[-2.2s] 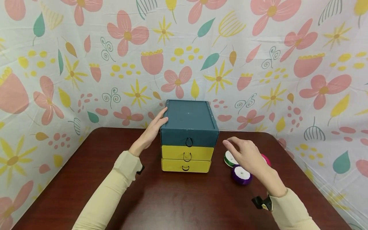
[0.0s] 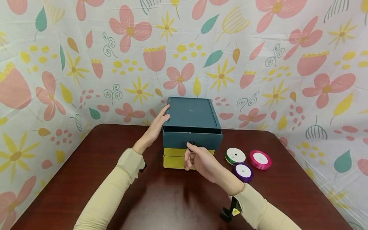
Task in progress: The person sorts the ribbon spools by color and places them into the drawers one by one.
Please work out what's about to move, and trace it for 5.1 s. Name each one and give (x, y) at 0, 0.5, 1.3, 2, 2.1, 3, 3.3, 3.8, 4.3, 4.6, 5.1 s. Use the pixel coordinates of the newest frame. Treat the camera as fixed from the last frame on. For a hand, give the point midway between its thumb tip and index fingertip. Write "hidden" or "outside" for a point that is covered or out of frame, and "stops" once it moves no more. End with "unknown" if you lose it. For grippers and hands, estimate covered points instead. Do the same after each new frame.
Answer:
teal drawer: (192, 138) (193, 142) (193, 150) (194, 156) stops
right hand: (193, 152) (193, 160) (194, 174) (196, 186) (196, 188) (252, 160) (252, 148) (248, 162) (245, 172) (245, 173) (243, 169)

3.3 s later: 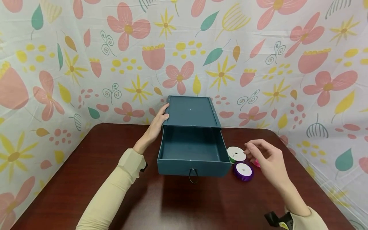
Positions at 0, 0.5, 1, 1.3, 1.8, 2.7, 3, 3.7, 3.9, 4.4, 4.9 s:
purple ribbon spool: (244, 171) (244, 171) (242, 170) (241, 170) (240, 168) (237, 145) (236, 139) (216, 132) (207, 135) (197, 141) (195, 142)
right hand: (253, 147) (248, 161) (246, 171) (245, 172) (244, 168) (240, 143) (239, 136) (217, 131) (208, 135) (200, 140) (197, 142)

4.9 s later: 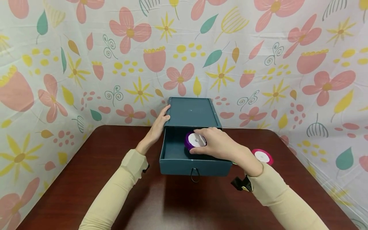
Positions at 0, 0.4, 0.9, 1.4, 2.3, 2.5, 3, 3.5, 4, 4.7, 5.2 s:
teal drawer: (195, 156) (195, 156) (195, 156) (195, 156) (195, 156) (195, 156) (195, 156) (195, 154) (194, 152) (194, 145) (194, 141)
right hand: (198, 142) (197, 142) (197, 138) (205, 157) (190, 196) (195, 187) (199, 182) (198, 178) (198, 173) (198, 162) unknown

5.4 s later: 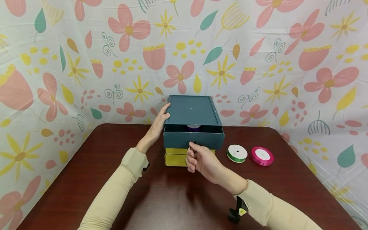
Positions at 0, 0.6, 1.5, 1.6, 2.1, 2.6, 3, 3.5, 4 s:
right hand: (197, 151) (196, 146) (191, 148) (188, 157) (190, 153) (192, 154) (192, 158) (193, 165) (193, 171)

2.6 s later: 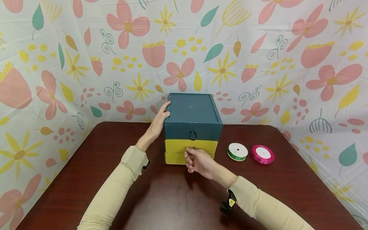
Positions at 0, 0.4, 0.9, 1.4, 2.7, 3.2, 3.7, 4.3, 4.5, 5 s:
yellow drawer: (191, 147) (191, 150) (191, 153) (191, 156) (191, 165) (192, 168) stops
right hand: (192, 153) (192, 157) (193, 163) (193, 170) (194, 185) (195, 191) (194, 210) (230, 162) (237, 144) (235, 144)

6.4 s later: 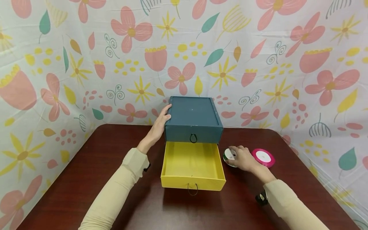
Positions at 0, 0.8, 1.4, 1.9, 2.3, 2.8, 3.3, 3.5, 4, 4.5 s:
green ribbon spool: (232, 157) (229, 152) (229, 149) (221, 153) (208, 156) (197, 157) (192, 159) stops
right hand: (234, 155) (231, 151) (230, 148) (221, 153) (209, 155) (198, 158) (193, 160) (192, 160) (196, 158) (195, 218)

